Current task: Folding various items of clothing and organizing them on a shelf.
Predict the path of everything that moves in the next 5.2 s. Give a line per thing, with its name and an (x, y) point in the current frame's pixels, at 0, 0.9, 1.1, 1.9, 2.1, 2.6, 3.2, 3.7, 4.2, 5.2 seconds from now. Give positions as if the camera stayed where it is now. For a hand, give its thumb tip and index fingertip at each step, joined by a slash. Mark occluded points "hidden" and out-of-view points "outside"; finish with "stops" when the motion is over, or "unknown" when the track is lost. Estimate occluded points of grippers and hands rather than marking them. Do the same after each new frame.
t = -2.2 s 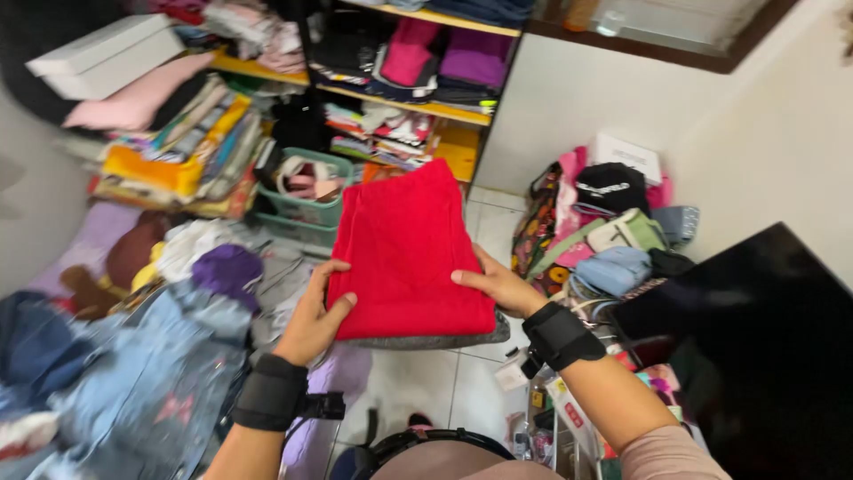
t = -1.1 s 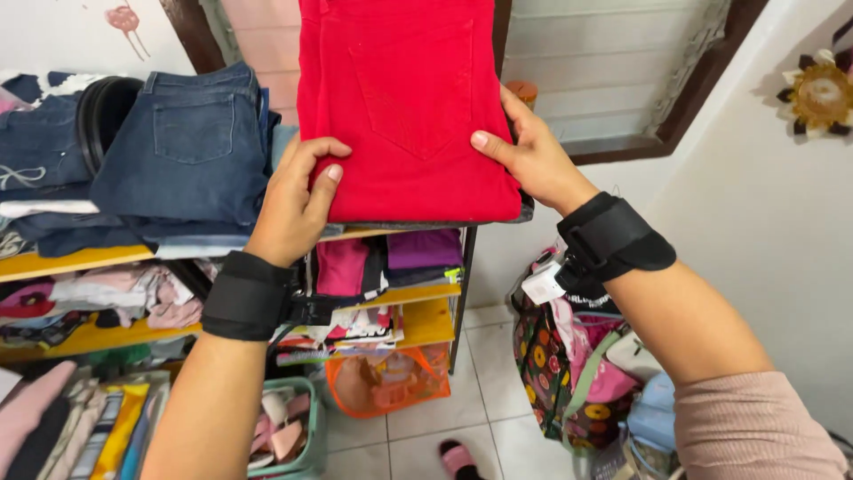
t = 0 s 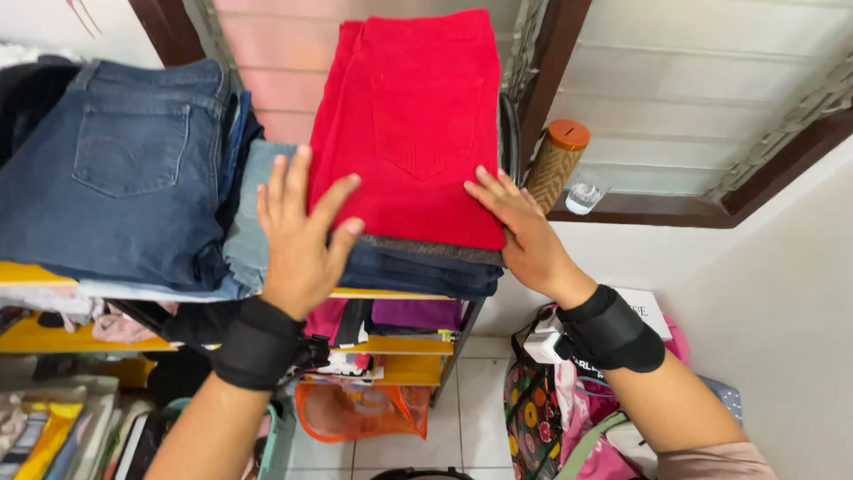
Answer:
stack of folded red and gray pants: (413, 140) (344, 180) hidden hidden hidden hidden hidden hidden hidden hidden
left hand: (360, 227)/(355, 183) outside outside outside outside outside outside outside unknown
right hand: (513, 236)/(467, 189) (480, 325)/(522, 272) (381, 404)/(387, 357) outside outside outside outside outside outside unknown

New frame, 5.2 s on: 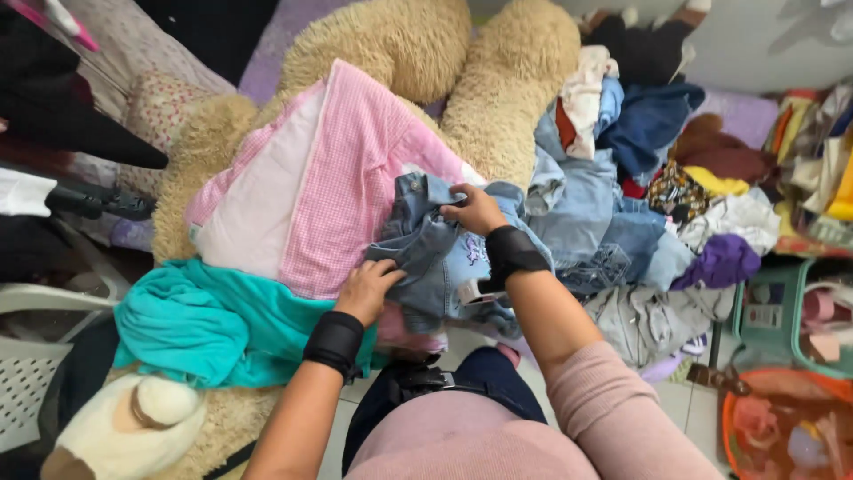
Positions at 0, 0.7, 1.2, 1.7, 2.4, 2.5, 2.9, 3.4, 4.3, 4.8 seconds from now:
light blue denim jacket with butterfly embroidery: (446, 251) (452, 239) (462, 236) (446, 258) (438, 252) (436, 252) (431, 246) (429, 263) (647, 293) (758, 325)
left hand: (382, 293)/(401, 277) (421, 263)/(419, 252) (423, 248)/(418, 243) (414, 232)/(409, 226) (369, 252)/(383, 241) (370, 249)/(377, 233) (261, 241)/(247, 236) (227, 281)/(217, 310) (554, 197)/(558, 195) (568, 303)/(581, 294)
right hand: (445, 207)/(458, 191) (437, 263)/(428, 223) (435, 268)/(433, 257) (440, 252)/(439, 244) (523, 198)/(523, 203) (520, 202)/(520, 204) (490, 207)/(502, 188) (476, 217)/(498, 174) (822, 330)/(825, 336) outside

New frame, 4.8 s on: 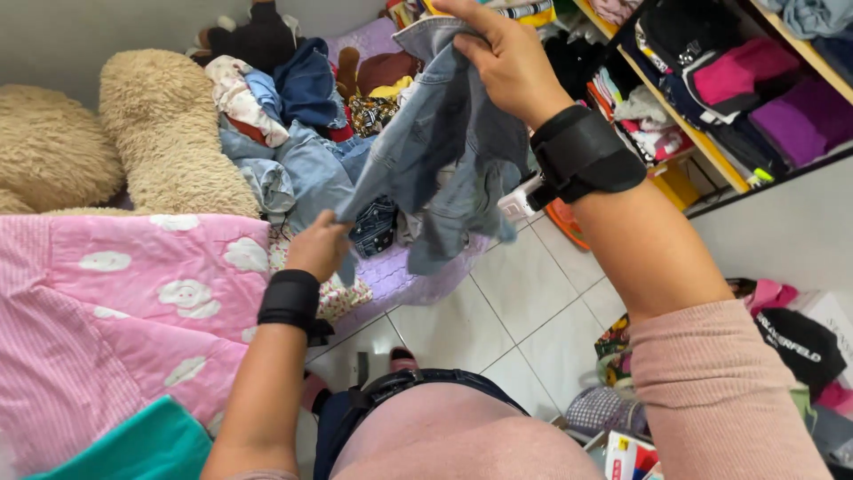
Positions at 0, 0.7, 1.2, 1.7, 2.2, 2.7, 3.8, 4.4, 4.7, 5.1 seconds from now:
light blue denim jacket with butterfly embroidery: (446, 153) (482, 189) (384, 243) (363, 243) (362, 248) (393, 201) (149, 321) (177, 320) (168, 306) (144, 305)
left hand: (348, 243)/(353, 228) (418, 258)/(407, 247) (303, 232)/(292, 224) (288, 252)/(279, 225) (322, 233)/(324, 220) (316, 243)/(307, 229) (178, 453)/(181, 444) (29, 392)/outside (13, 351)/outside (49, 246)/outside
right hand: (457, 41)/(441, 1) (519, 71)/(504, 64) (489, 265)/(474, 228) (466, 206)/(455, 191) (424, 245)/(417, 218) (458, 136)/(453, 124) (282, 245)/(268, 253) (276, 252)/(267, 224) (300, 237)/(305, 227) (137, 286)/(118, 221)

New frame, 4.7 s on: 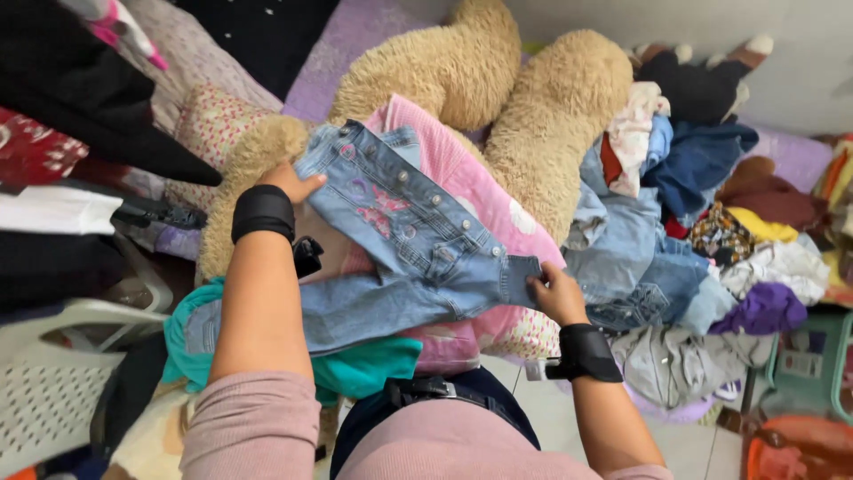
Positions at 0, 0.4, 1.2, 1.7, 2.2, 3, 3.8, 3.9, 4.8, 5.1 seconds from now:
light blue denim jacket with butterfly embroidery: (407, 240) (424, 253) (411, 255) (405, 255) (416, 259) (420, 262) (425, 263) (410, 269) (404, 259) (414, 250)
left hand: (319, 182)/(281, 160) (423, 169)/(413, 128) (322, 182)/(318, 186) (319, 204)/(307, 205) (322, 196)/(313, 212) (350, 201)/(341, 190) (354, 196)/(343, 185) (330, 220)/(326, 212) (296, 205)/(280, 196) (309, 185)/(289, 153)
right hand: (525, 284)/(534, 279) (434, 238)/(467, 188) (489, 244)/(476, 241) (434, 248)/(432, 241) (403, 295)/(400, 255) (504, 268)/(521, 273) (508, 294)/(513, 274) (513, 307)/(513, 273) (509, 257)/(517, 234) (487, 265)/(494, 232)

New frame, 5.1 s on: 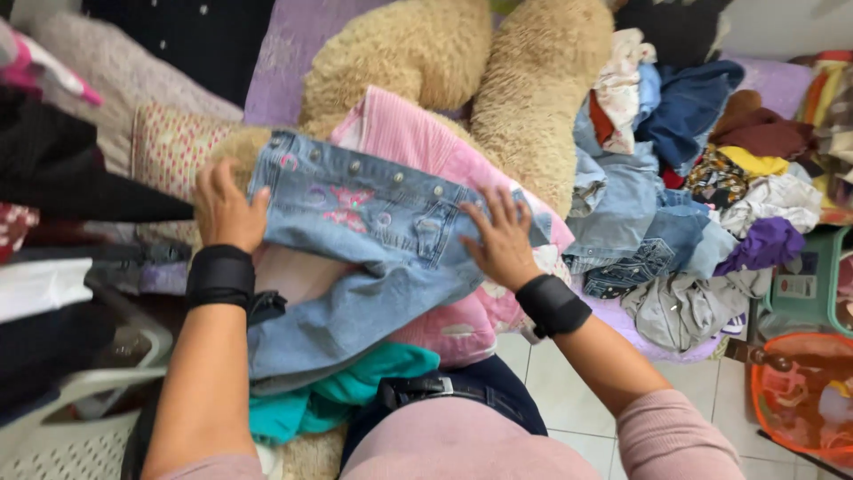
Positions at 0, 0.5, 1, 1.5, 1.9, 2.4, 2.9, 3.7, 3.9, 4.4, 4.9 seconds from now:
light blue denim jacket with butterfly embroidery: (386, 240) (389, 245) (425, 231) (401, 264) (403, 254) (402, 253) (410, 260) (402, 256) (395, 261) (403, 250) (389, 264)
left hand: (265, 193)/(234, 164) (293, 270)/(282, 238) (292, 387)/(297, 343) (227, 211)/(209, 192) (295, 225)/(280, 234) (309, 254)/(296, 243) (330, 266)/(321, 262) (395, 329)/(397, 311) (369, 351)/(363, 316) (295, 399)/(309, 363) (247, 416)/(267, 399)
right hand: (466, 240)/(466, 206) (464, 322)/(431, 274) (464, 304)/(440, 286) (449, 263)/(462, 266) (431, 269)/(439, 257) (394, 299)/(406, 287) (398, 304)/(411, 299) (439, 248)/(447, 242) (432, 260)/(441, 242) (454, 342)/(451, 329) (449, 346)/(453, 337)

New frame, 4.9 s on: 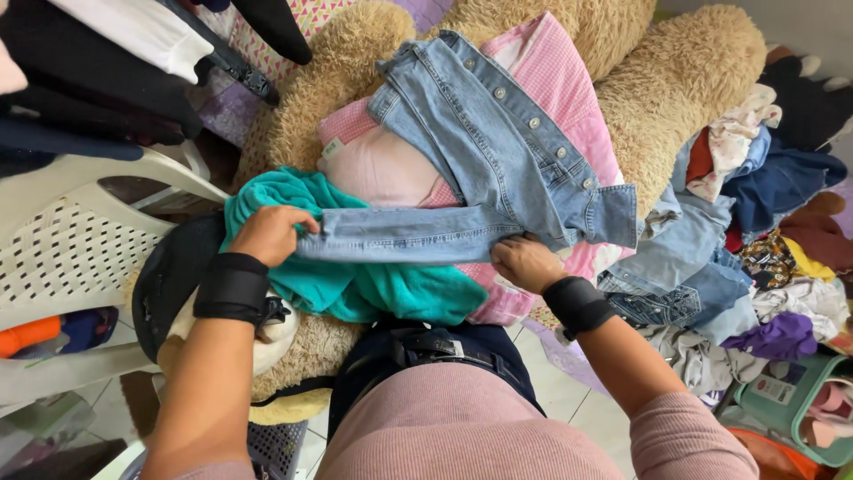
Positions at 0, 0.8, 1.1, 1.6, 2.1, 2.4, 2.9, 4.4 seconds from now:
light blue denim jacket with butterfly embroidery: (490, 160) (494, 150) (484, 148) (486, 154) (490, 167) (496, 172) (495, 174) (498, 141)
left hand: (294, 223)/(316, 219) (327, 232)/(331, 231) (303, 208)/(292, 213) (322, 223)/(307, 213) (381, 250)/(357, 245) (382, 258)/(366, 255) (388, 243)/(376, 243) (399, 206)/(403, 200)
right hand: (493, 265)/(501, 259) (449, 220)/(445, 195) (444, 224)/(451, 185) (444, 212)/(450, 175) (404, 245)/(421, 242) (405, 250)/(414, 243) (403, 257)/(403, 251) (503, 234)/(504, 215)

